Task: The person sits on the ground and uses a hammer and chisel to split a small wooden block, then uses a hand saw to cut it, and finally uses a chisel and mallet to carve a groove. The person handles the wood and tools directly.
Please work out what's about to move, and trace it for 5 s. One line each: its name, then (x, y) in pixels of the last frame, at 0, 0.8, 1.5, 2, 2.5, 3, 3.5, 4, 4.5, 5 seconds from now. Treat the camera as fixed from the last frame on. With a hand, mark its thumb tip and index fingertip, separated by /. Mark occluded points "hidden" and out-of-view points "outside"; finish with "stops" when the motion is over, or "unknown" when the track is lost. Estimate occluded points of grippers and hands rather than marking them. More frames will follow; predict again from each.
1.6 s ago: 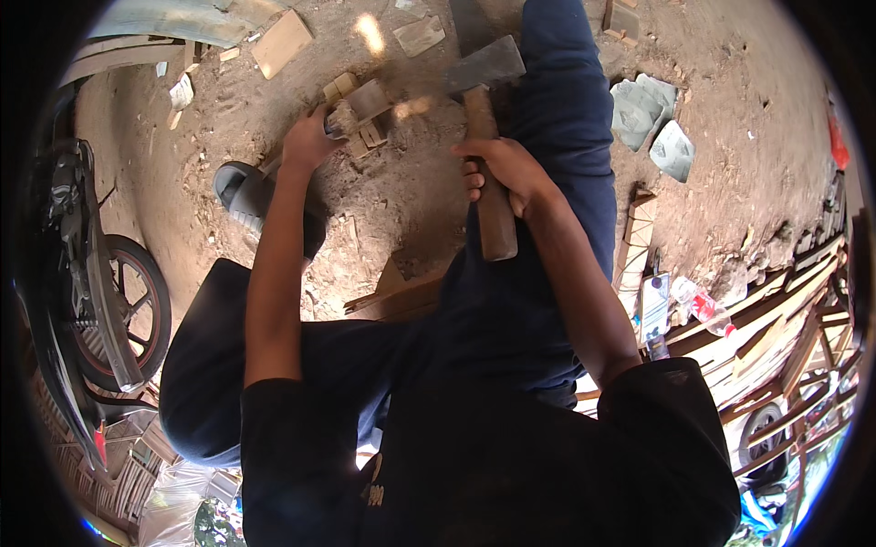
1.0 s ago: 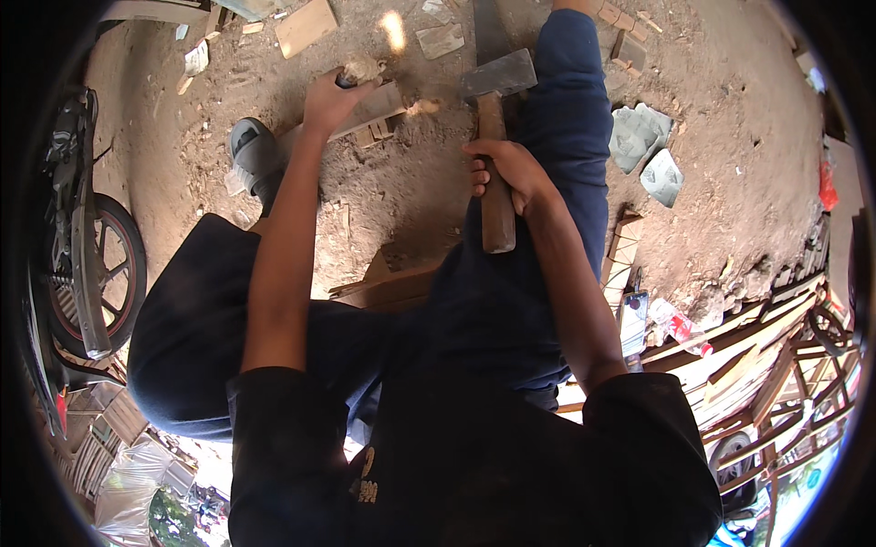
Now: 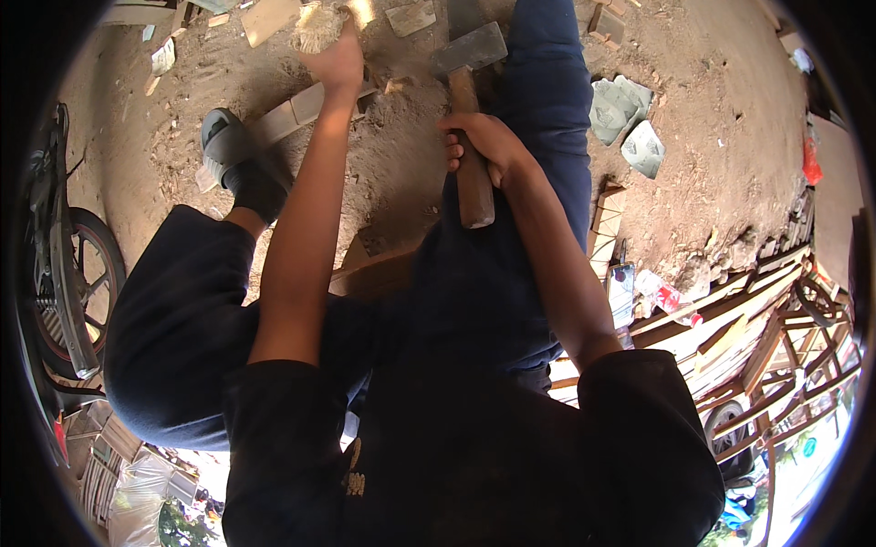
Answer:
hatchet with wooden handle: (464, 98) (460, 96) (455, 96) outside outside (409, 63) (402, 93) (515, 165) (532, 172) (526, 167)
chisel with frayed wooden handle: (326, 41) (325, 45) (323, 54) (393, 41) (392, 41) (387, 48) (375, 57) (323, 51) (285, 75) (307, 76)
left hand: (341, 15)/(325, 19) (350, 25)/(320, 35) (348, 31)/(322, 32) (402, 19)/(382, 18) (396, 15)/(381, 18) (390, 27)/(372, 22) (377, 33)/(362, 25) (329, 26)/(322, 31) (306, 77)/(290, 73) (323, 79)/(300, 92)
right hand: (440, 123)/(453, 128) (436, 124)/(444, 129) (431, 124)/(446, 128) (464, 16)/(483, 57) (377, 43)/(426, 65) (409, 119)/(434, 132) (403, 116)/(413, 125) (494, 214)/(505, 225) (510, 204)/(516, 213) (503, 201)/(510, 209)

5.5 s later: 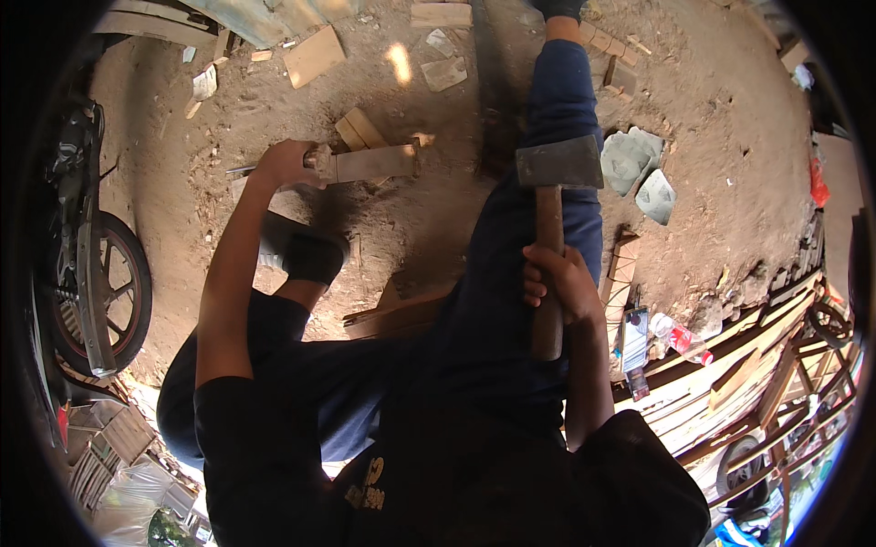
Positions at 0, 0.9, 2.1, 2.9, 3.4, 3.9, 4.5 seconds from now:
hatchet with wooden handle: (549, 223) (550, 221) (558, 224) (621, 89) (421, 88) (449, 127) outside
chisel with frayed wooden handle: (285, 165) (295, 184) (372, 71) (426, 86) (416, 84) (434, 93) (422, 98)
left hand: (318, 184)/(317, 149) (329, 189)/(312, 170) (391, 57)/(380, 77) (430, 75)/(418, 68) (427, 72)/(413, 67) (443, 81)/(431, 77) (436, 78)/(418, 73)
right hand: (529, 248)/(536, 256) (529, 245)/(537, 254) (541, 246)/(546, 252) (584, 129)/(585, 159) (410, 128)/(438, 132) (437, 169)/(456, 177) (397, 53)/(441, 75)

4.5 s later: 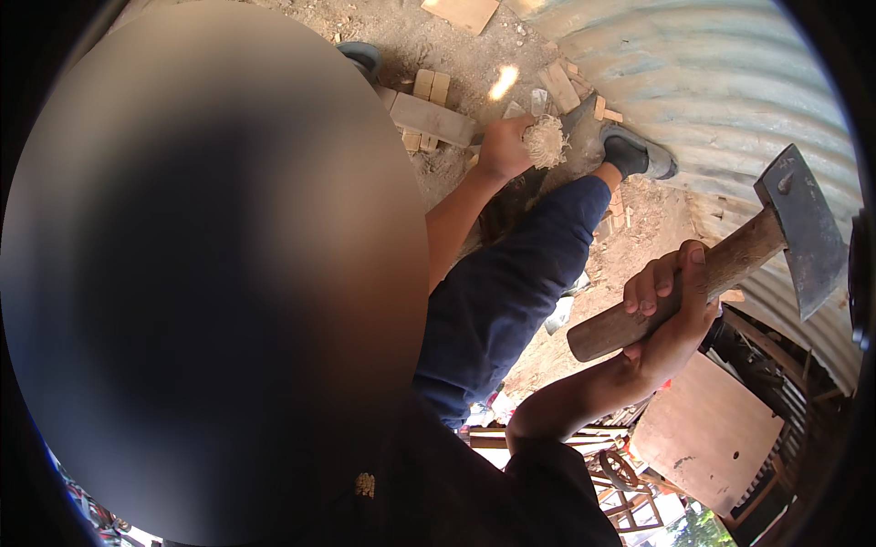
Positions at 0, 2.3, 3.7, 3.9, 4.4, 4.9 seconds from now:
hatchet with wooden handle: (732, 260) (577, 282) (544, 308) stops
chisel with frayed wooden handle: (524, 141) (514, 135) (379, 70) (357, 71) (358, 78) (369, 96)
left hand: (550, 143)/(543, 125) (531, 139)/(527, 123) (374, 101)/(387, 68) (361, 106)/(383, 74) (374, 120)/(377, 86) (378, 123)/(380, 89)
right hand: (700, 246)/(681, 253) (535, 298)/(534, 308) (526, 314)/(521, 324) (525, 312)/(519, 322) (524, 305)/(519, 314) (528, 303)/(523, 313)

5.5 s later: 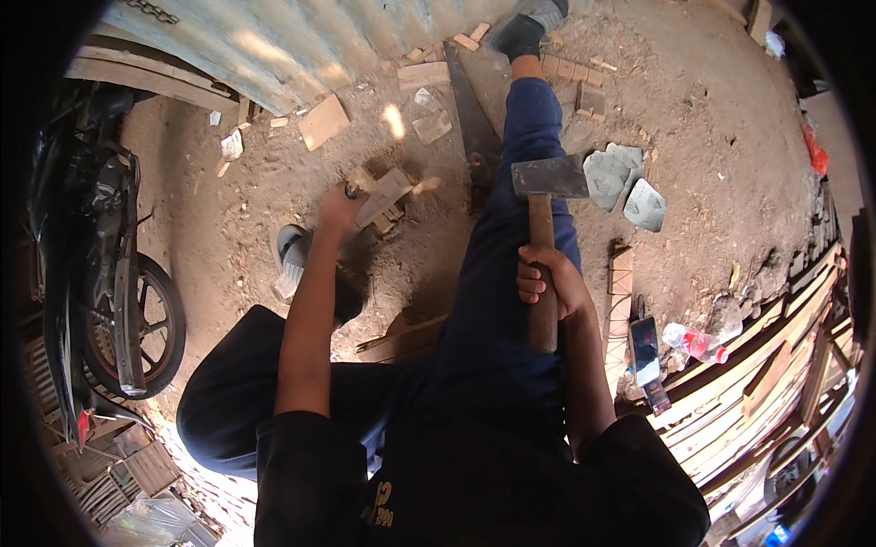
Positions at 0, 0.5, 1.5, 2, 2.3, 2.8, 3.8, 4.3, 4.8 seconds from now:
hatchet with wooden handle: (541, 230) (544, 231) (543, 226) (545, 228) (545, 226) (548, 228) (573, 243) (771, 253) (634, 230)
chisel with frayed wooden handle: (350, 193) (380, 193) (350, 131) (367, 134) (373, 133) (380, 132) (422, 96) (336, 148) (350, 169)
left hand: (368, 198)/(350, 184) (406, 199)/(389, 179) (376, 127)/(368, 136) (381, 103)/(381, 119) (387, 103)/(388, 120) (396, 105)/(385, 124) (445, 98)/(427, 95) (349, 147)/(334, 151) (361, 166)/(346, 167)
right hand: (526, 248)/(535, 258) (532, 249)/(541, 262) (538, 247)/(544, 256) (536, 246)/(544, 257) (537, 245)/(543, 257) (539, 247)/(546, 258) (572, 259)/(558, 269) (724, 282)/(724, 274) (563, 263)/(563, 270)

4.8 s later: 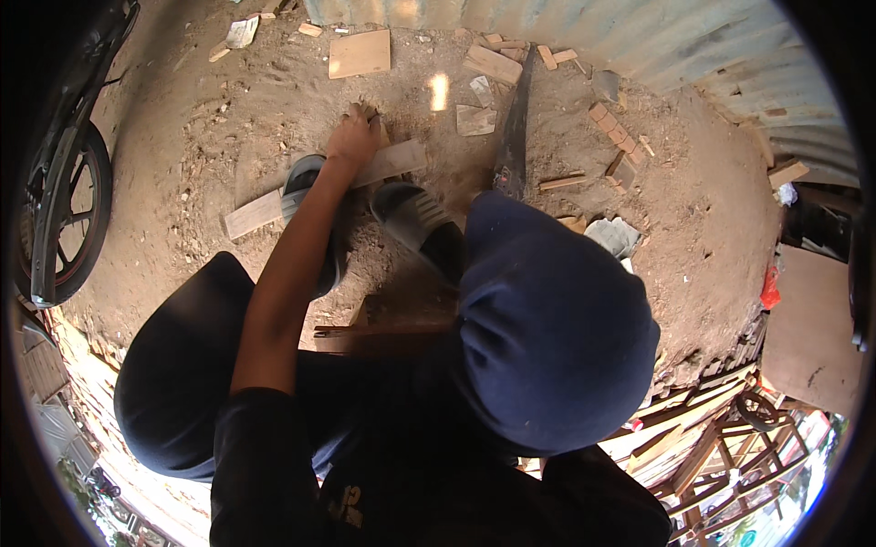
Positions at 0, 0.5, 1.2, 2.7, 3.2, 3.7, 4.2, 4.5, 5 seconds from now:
hatchet with wooden handle: (627, 314) (543, 264) (478, 198) (486, 183) (480, 193) (472, 207) (549, 308) (563, 355) (640, 361)
chisel with frayed wooden handle: (364, 120) (383, 113) (373, 120) stops
wooden plank with saw cuts: (326, 183) (326, 183) (326, 183) (326, 183) (326, 183) (326, 183) (332, 183) (329, 133) (490, 109)
left hand: (376, 122)/(356, 114) (386, 119)/(373, 100) (360, 141)/(349, 139) (352, 141)/(336, 140) (346, 144)/(334, 144) (345, 145)/(332, 146) (380, 182)/(363, 145) (359, 113)/(329, 90) (512, 103)/(464, 58)
right hand: (534, 301)/(529, 305) (557, 242)/(541, 253) (472, 170)/(468, 182) (476, 156)/(471, 169) (467, 167)/(463, 181) (452, 184)/(456, 198) (534, 303)/(535, 296) (553, 349)/(552, 343) (633, 355)/(626, 352)

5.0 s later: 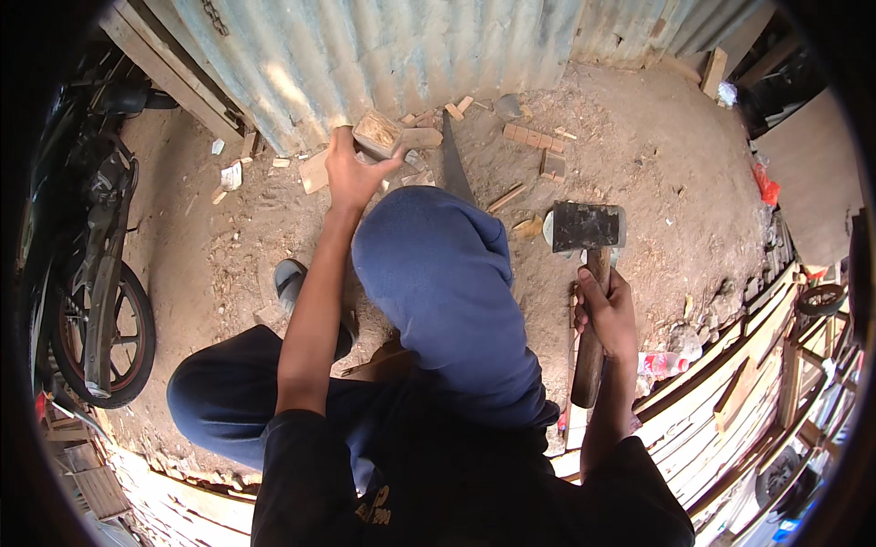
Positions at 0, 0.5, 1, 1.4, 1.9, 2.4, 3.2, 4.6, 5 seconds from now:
hatchet with wooden handle: (597, 276) (529, 171) (503, 114) (513, 113) (483, 151) (497, 150) (495, 157) (506, 135) (517, 129)
wooden plank with saw cuts: (372, 153) (419, 137) (393, 143) (399, 146) (400, 142) (400, 146) (404, 147) stops
left hand: (403, 149)/(365, 137) (461, 151)/(407, 125) (446, 139)/(404, 125) (449, 138)/(408, 128) (450, 138)/(410, 136) (451, 141)/(411, 144) stops
right hand: (583, 272)/(582, 277) (510, 171)/(517, 187) (466, 121)/(482, 133) (465, 124)/(482, 142) (464, 152)/(484, 152) (473, 151)/(489, 166) (472, 163)/(490, 170) (465, 143)/(479, 144) (472, 135)/(481, 144)

